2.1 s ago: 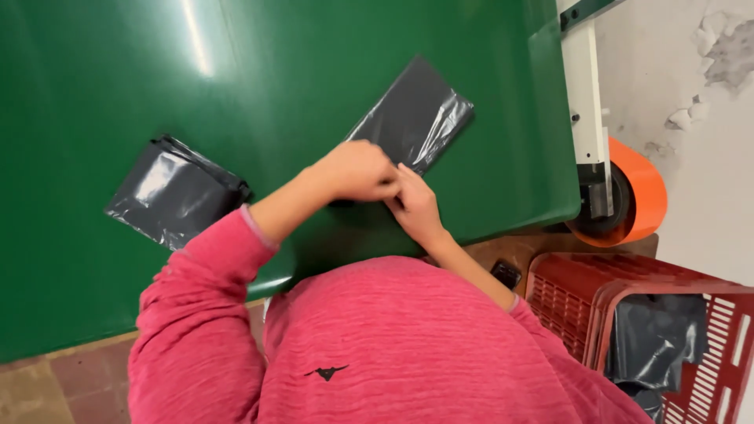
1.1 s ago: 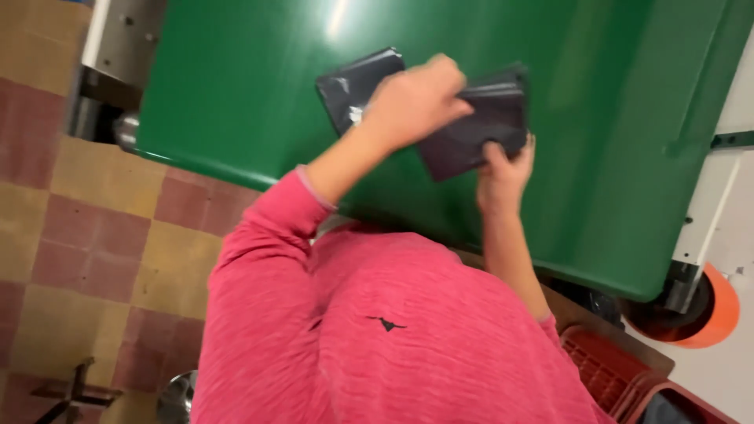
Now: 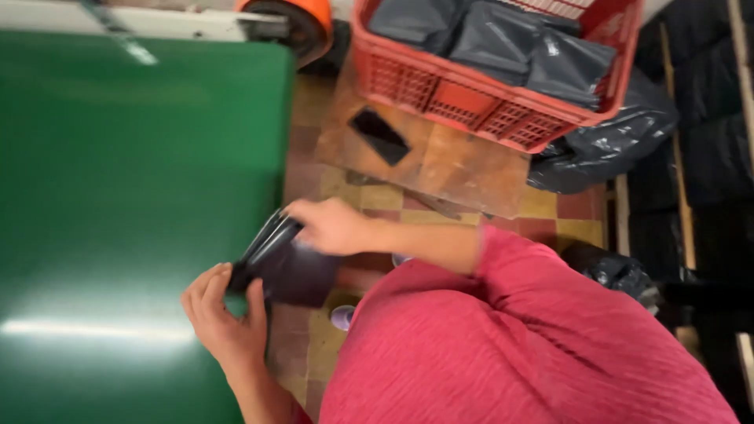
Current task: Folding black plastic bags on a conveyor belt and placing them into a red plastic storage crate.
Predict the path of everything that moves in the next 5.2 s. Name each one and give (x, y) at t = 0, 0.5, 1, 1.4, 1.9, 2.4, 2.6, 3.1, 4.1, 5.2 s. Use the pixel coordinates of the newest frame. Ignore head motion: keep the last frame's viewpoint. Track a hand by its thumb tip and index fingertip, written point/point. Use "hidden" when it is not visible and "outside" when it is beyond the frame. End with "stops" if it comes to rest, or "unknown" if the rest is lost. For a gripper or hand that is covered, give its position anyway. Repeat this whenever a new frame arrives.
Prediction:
black plastic bag: (286, 264) (510, 73) hidden hidden hidden hidden hidden hidden hidden hidden
black plastic bag: (291, 259) (509, 68) hidden hidden hidden hidden hidden hidden hidden hidden
black plastic bag: hidden hidden outside outside outside outside outside outside outside (181, 339)
left hand: (257, 276)/(231, 271) (309, 278)/(295, 271) (298, 332)/(269, 338) outside outside outside outside outside outside outside/(137, 420)
right hand: (300, 238)/(288, 216) (537, 59)/(560, 45) (495, 54)/(511, 63) (311, 381)/(299, 372) (273, 382)/(282, 373) outside/(246, 420) outside (49, 396)/(80, 419) outside (191, 386)/(187, 387)

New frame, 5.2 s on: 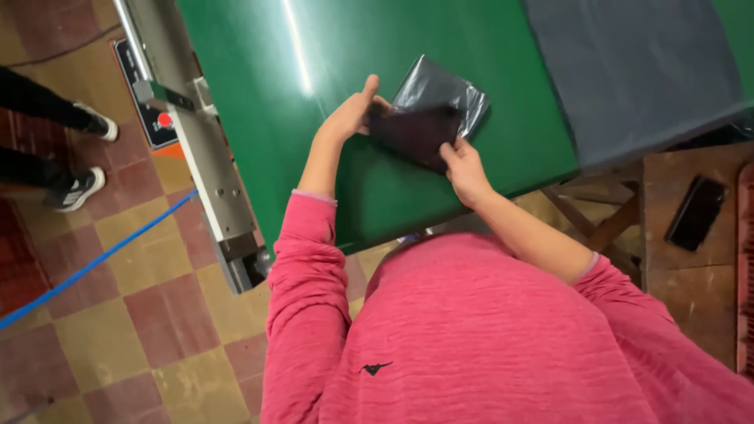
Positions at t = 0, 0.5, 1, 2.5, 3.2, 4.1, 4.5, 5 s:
black plastic bag: (429, 115) (416, 128) (412, 132) (412, 132) (412, 132) (412, 132) (455, 129) (467, 153)
black plastic bag: (636, 73) (636, 73) (664, 66) outside (744, 21) (619, 88) (454, 129) (511, 149)
left hand: (375, 80)/(390, 113) (399, 110)/(369, 104) (596, 194)/(632, 167) (498, 33)/(523, 29) (666, 67)/(637, 79) (573, 122)/(556, 109) (438, 116)/(413, 106) (474, 132)/(459, 117)
right hand: (435, 149)/(429, 145) (503, 209)/(486, 224) (665, 203)/(632, 182) (714, 11)/outside (639, 123)/(629, 103) (601, 92)/(604, 64) (469, 142)/(478, 122) (500, 151)/(535, 93)

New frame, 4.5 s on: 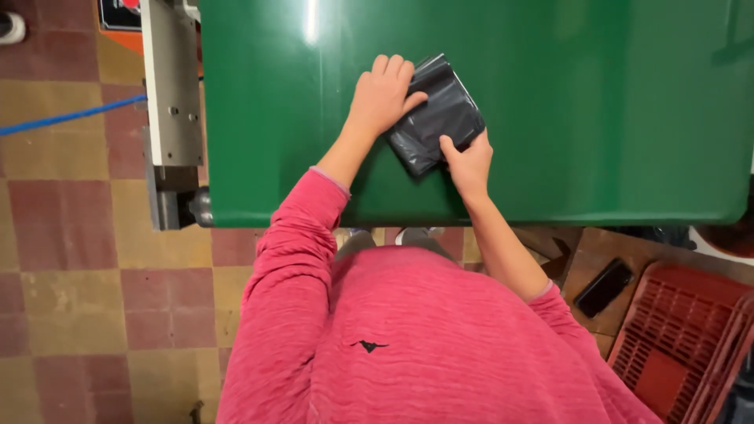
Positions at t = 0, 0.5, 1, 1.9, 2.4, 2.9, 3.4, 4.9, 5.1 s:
black plastic bag: (434, 120) (436, 147) (646, 377) outside hidden hidden hidden hidden hidden
black plastic bag: (438, 113) (473, 154) (664, 387) outside hidden hidden hidden hidden hidden
black plastic bag: hidden hidden hidden hidden (304, 179) (336, 186) (357, 177) (351, 182) (365, 185)
left hand: (426, 96)/(407, 71) (453, 129)/(446, 106) (631, 335)/(660, 326) (540, 343)/(551, 329) (368, 263)/(354, 233) (315, 256)/(324, 236) (266, 296)/(282, 278) (288, 205)/(251, 157) (298, 229)/(297, 221)
right hand: (442, 137)/(459, 123) (469, 157)/(525, 118) (664, 409)/(669, 412) (696, 392)/(740, 403) (686, 414)/(680, 401) (374, 273)/(368, 249) (423, 291)/(410, 279) (401, 230)/(400, 225) (369, 259)/(371, 226)

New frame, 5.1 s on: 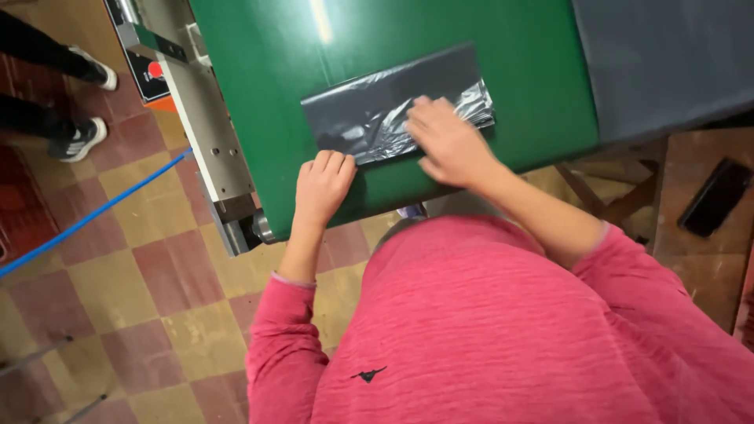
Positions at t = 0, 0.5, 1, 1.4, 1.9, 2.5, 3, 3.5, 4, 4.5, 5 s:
black plastic bag: (398, 106) (433, 105) (411, 109) (432, 110) (432, 110) (432, 110) (432, 110) (432, 110) (432, 110) (432, 110) (467, 105)
black plastic bag: (666, 68) (666, 68) (666, 68) outside outside outside outside outside outside outside (469, 102)
left hand: (352, 168)/(348, 161) (376, 75)/(386, 111) (473, 142)/(465, 103) (596, 144)/(635, 126) outside outside outside (610, 35)/(606, 34) outside outside (445, 89)/(421, 86)
right hand: (422, 161)/(407, 126) (447, 148)/(441, 148) (537, 185)/(530, 180) (635, 106)/(626, 95) outside outside outside (675, 31)/outside (719, 21)/(706, 16) outside (494, 111)/(504, 74)

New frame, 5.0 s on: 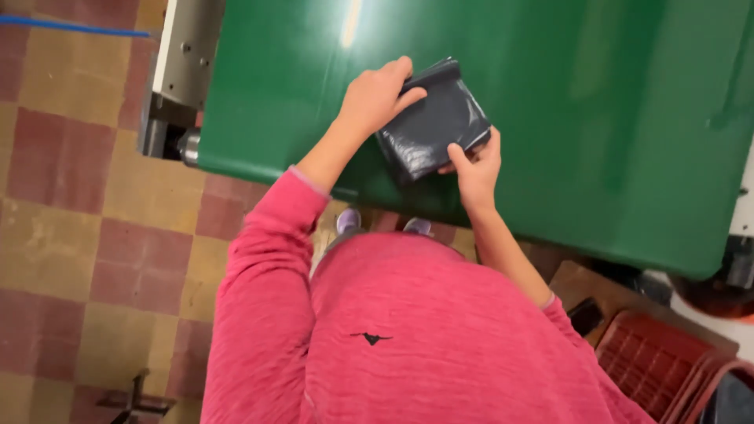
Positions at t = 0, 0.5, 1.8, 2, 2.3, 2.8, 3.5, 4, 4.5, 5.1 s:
black plastic bag: (431, 130) (410, 143) outside outside hidden hidden hidden hidden hidden hidden
black plastic bag: (436, 120) (405, 137) outside outside hidden hidden hidden hidden hidden hidden
black plastic bag: hidden hidden hidden hidden outside outside outside outside (92, 23) outside
left hand: (423, 96)/(404, 78) (404, 116)/(394, 87) (477, 293)/(492, 283) (489, 291)/(503, 281) (454, 308)/(462, 296) (295, 243)/(293, 221) (200, 94)/(173, 52) (134, 109)/(124, 83) (110, 122)/(102, 88) outside
right hand: (451, 146)/(477, 120) (411, 156)/(449, 128) outside outside unknown

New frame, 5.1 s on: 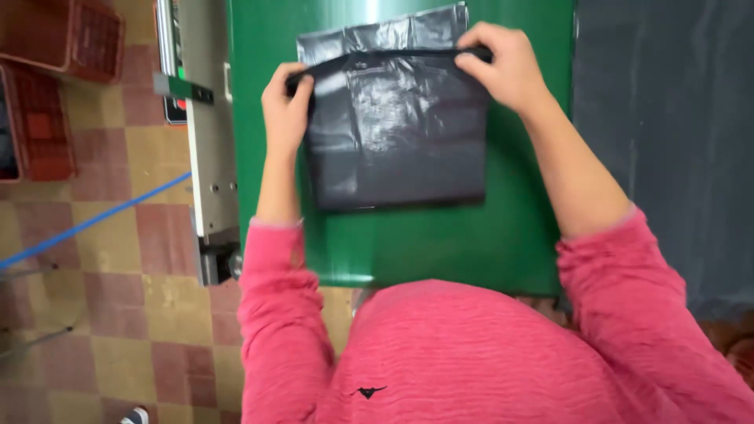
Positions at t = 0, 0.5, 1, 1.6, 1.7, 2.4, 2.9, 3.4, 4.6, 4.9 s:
black plastic bag: (395, 118) (394, 105) (381, 133) (425, 166) (440, 176) (450, 175) (495, 206) stops
black plastic bag: (669, 147) (669, 147) (669, 147) (669, 147) (669, 147) (669, 147) (666, 203) (703, 173) (700, 214) (731, 231)
left hand: (308, 82)/(305, 76) (339, 80)/(323, 68) (277, 105)/(314, 98) (370, 224)/(365, 220) (399, 244)/(396, 231) (439, 156)/(411, 148) (612, 311)/(635, 305) (667, 166)/(656, 160) (638, 252)/(640, 212) (645, 280)/(630, 271)
right hand: (459, 66)/(464, 53) (437, 53)/(443, 31) (445, 157)/(438, 149) (410, 224)/(399, 194) (413, 234)/(403, 210) (489, 236)/(475, 234) (630, 324)/(637, 302) outside outside (677, 299)/(686, 273)

